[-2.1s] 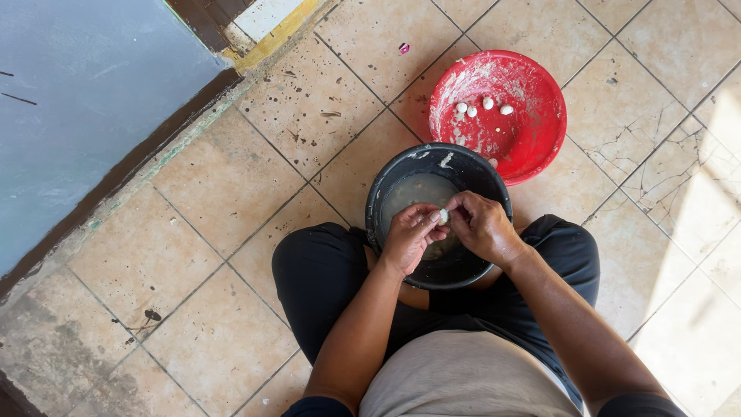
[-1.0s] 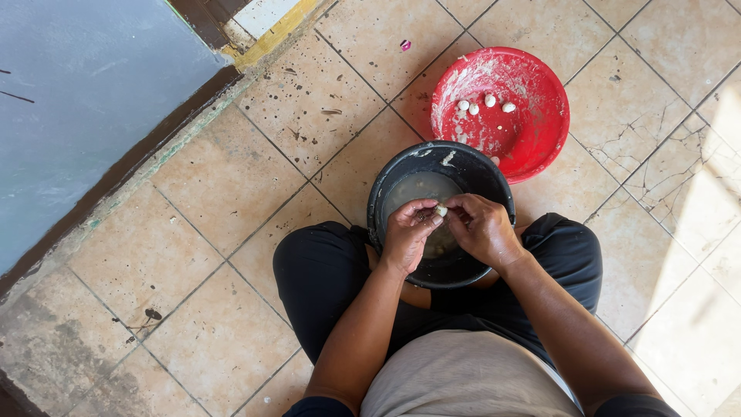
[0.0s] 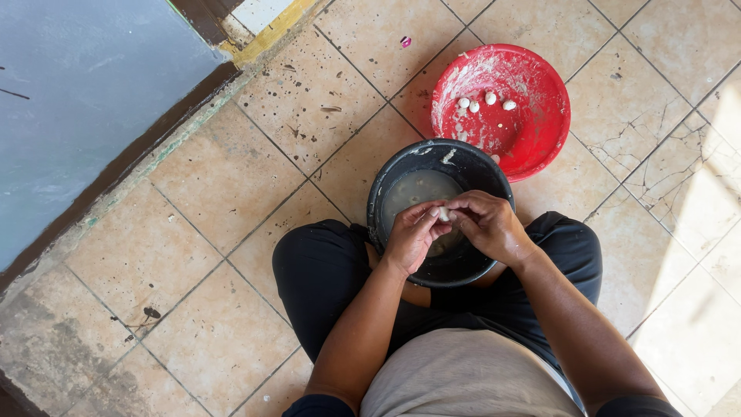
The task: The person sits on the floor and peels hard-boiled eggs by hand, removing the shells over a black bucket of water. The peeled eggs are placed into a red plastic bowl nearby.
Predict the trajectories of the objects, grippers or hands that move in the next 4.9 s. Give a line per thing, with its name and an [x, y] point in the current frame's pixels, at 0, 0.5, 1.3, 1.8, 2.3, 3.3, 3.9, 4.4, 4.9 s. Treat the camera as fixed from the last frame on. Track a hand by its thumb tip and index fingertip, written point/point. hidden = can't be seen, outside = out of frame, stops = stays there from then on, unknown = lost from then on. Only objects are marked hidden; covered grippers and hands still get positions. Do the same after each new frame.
left hand: [434, 210]/[446, 205] [438, 213]/[446, 208] [438, 213]/[440, 207] [441, 212]/[437, 208] [432, 215]/[438, 205] [475, 240]/[475, 224] [466, 235]/[460, 204] [458, 233]/[455, 207] [463, 228]/[454, 200]
right hand: [455, 216]/[451, 208] [456, 216]/[452, 208] [477, 193]/[472, 193] [453, 215]/[448, 209] [457, 210]/[456, 204] [484, 241]/[483, 229] [495, 210]/[495, 203] [469, 223]/[467, 218] [472, 200]/[456, 204]

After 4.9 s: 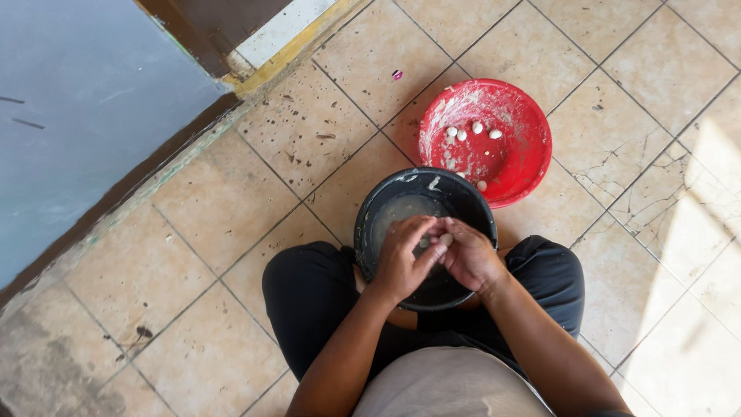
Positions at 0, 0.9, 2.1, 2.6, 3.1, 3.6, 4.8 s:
small hard-boiled quail egg: [446, 240] [520, 146] stops
small hard-boiled quail egg: hidden hidden hidden [455, 245] [448, 244] [443, 234] [443, 232]
left hand: [440, 248]/[431, 221] [403, 209]/[404, 202] [423, 271]/[421, 235] [439, 241]/[441, 231] [442, 247]/[443, 235] [446, 239]/[445, 221] [439, 234]/[447, 220]
right hand: [454, 221]/[439, 224] [417, 219]/[414, 206] [461, 264]/[456, 244] [455, 247]/[455, 243] [452, 242]/[445, 240] [455, 239]/[452, 230] [450, 233]/[447, 223]

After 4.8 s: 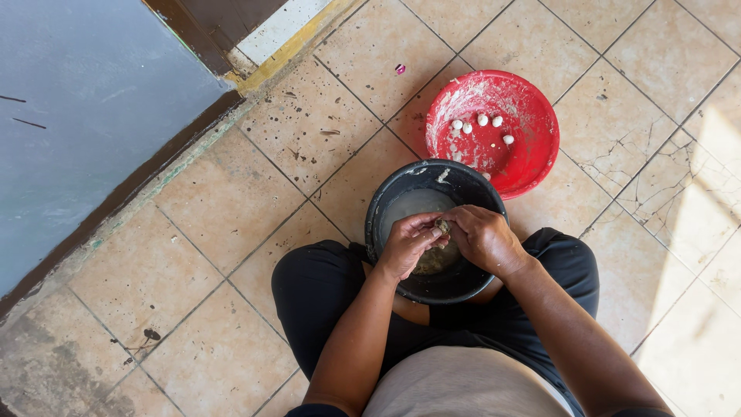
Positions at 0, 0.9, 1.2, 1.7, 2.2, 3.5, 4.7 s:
right hand: [451, 226]/[447, 216] [457, 219]/[453, 215] [465, 214]/[460, 210] [452, 221]/[453, 212] [458, 217]/[460, 213] [450, 223]/[448, 215] [461, 218]/[460, 206]

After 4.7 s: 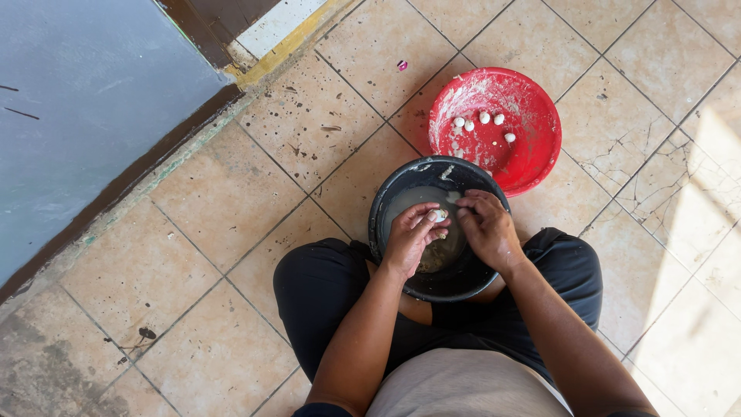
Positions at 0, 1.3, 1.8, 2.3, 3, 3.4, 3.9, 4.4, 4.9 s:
left hand: [434, 214]/[437, 206] [448, 228]/[447, 215] [449, 228]/[447, 216] [452, 232]/[448, 220] [444, 231]/[440, 215] [447, 233]/[442, 217] [449, 236]/[445, 223] [436, 224]/[440, 210] [439, 223]/[442, 215]
right hand: [463, 213]/[462, 201] [456, 224]/[450, 215] [463, 215]/[462, 208] [456, 227]/[452, 219] [451, 228]/[451, 220] [466, 214]/[465, 210] [457, 227]/[457, 222] [467, 215]/[456, 211] [454, 222]/[457, 216]

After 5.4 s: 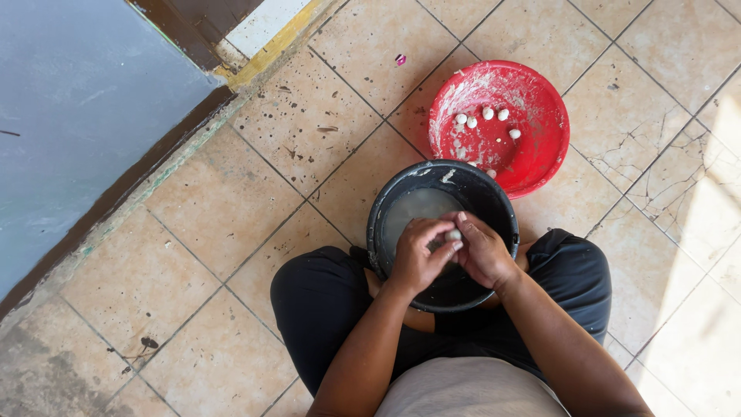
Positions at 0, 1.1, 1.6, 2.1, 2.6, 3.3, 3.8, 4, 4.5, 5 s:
small hard-boiled quail egg: [454, 235] [461, 132] stops
left hand: [457, 243]/[451, 226] [405, 221]/[405, 214] [416, 219]/[416, 210] [444, 237]/[441, 225] [435, 237]/[434, 229] [441, 242]/[438, 230] stops
right hand: [460, 217]/[443, 224] [411, 219]/[409, 208] [422, 241]/[419, 226] [453, 224]/[445, 224] [454, 253]/[455, 239] [459, 244]/[457, 238] [456, 241]/[459, 236] [455, 242]/[458, 237] [455, 245]/[456, 238] [452, 239]/[457, 235]

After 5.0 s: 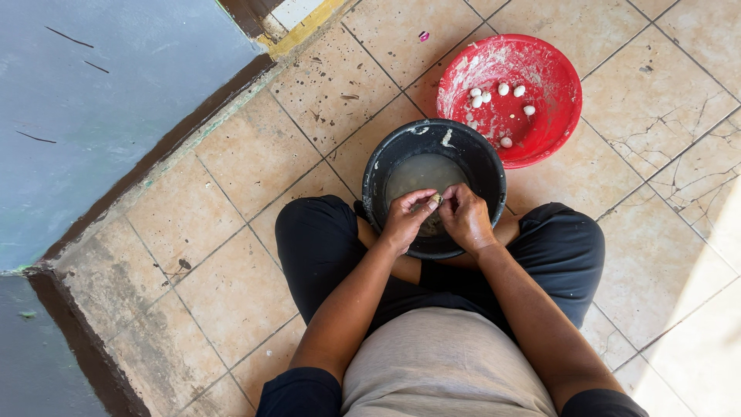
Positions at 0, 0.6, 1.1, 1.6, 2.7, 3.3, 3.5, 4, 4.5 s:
left hand: [435, 202]/[437, 191] [428, 199]/[432, 191] [432, 206]/[431, 194] [436, 210]/[434, 198] [432, 199]/[435, 191] [436, 203]/[437, 197] [427, 197]/[435, 194] [422, 198]/[430, 193] [415, 193]/[426, 186]
right hand: [442, 200]/[447, 196] [461, 188]/[461, 185] [441, 200]/[441, 195] [443, 199]/[447, 195] [445, 203]/[446, 196] [447, 203]/[449, 199] [449, 201]/[450, 199] [435, 200]/[434, 193] [432, 196]/[434, 193]

